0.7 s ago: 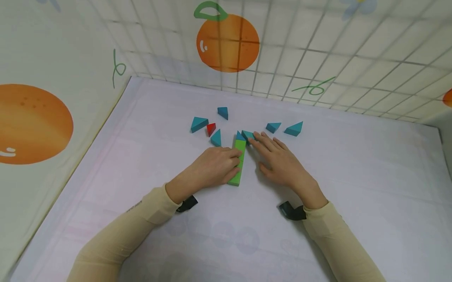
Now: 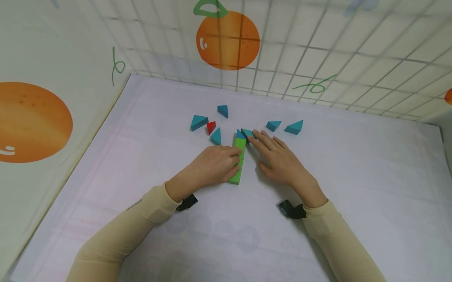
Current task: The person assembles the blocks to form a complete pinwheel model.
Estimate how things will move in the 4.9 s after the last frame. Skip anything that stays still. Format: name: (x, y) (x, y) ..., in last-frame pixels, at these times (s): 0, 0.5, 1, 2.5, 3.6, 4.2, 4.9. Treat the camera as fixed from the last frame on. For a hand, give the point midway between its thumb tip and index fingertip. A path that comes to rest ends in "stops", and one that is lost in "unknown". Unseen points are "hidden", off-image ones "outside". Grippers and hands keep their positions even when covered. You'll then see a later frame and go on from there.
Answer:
right hand: (253, 150) (252, 149) (251, 147) (250, 146) (246, 149) (261, 139) (273, 133)

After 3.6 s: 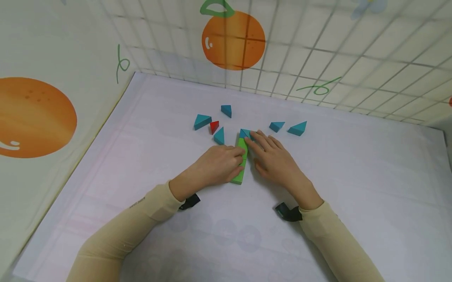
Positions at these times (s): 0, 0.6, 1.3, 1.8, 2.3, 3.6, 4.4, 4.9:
small blue triangular block: (276, 126) (276, 126) (274, 127) (270, 128) (269, 127) (262, 128) stops
right hand: (250, 150) (265, 139) (276, 134) (270, 136) (268, 137) (263, 137) stops

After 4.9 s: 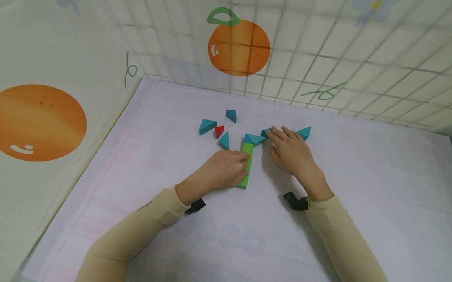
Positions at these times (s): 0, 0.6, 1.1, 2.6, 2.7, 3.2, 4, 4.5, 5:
small blue triangular block: (266, 132) (264, 132) (262, 132) (253, 133) stops
right hand: (268, 139) (266, 138) (264, 138) (255, 140) (254, 140) (252, 141) stops

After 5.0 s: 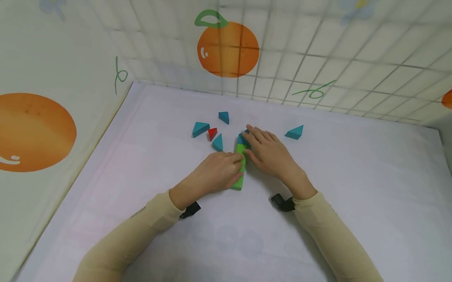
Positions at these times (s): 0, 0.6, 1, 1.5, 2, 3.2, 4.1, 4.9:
teal triangular block: (295, 132) (295, 132) (294, 133) (294, 131) (291, 128) (281, 125) (278, 123) (274, 122)
right hand: (243, 142) (281, 135) (284, 137) (283, 138) (280, 136) (274, 134) (272, 135) unknown

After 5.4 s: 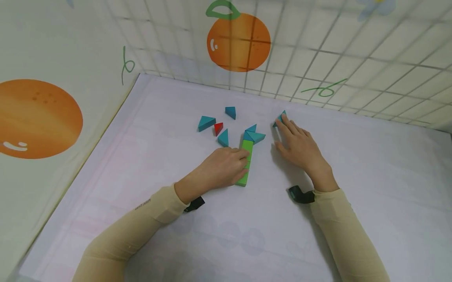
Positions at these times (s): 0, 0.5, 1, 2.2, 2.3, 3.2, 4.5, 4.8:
teal triangular block: (280, 119) (275, 118) (272, 118) (265, 117) (265, 117) (264, 116) (257, 116) (257, 116)
right hand: (276, 131) (272, 130) (268, 129) (260, 128) (261, 128) (261, 127) (254, 128) (253, 128)

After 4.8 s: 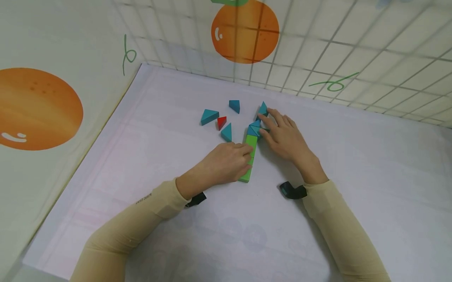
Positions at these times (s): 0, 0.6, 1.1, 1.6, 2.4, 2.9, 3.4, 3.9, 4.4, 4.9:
teal triangular block: (263, 110) (260, 111) (258, 112) (256, 114) (254, 115) stops
right hand: (258, 123) (254, 125) (251, 128) (250, 129) stops

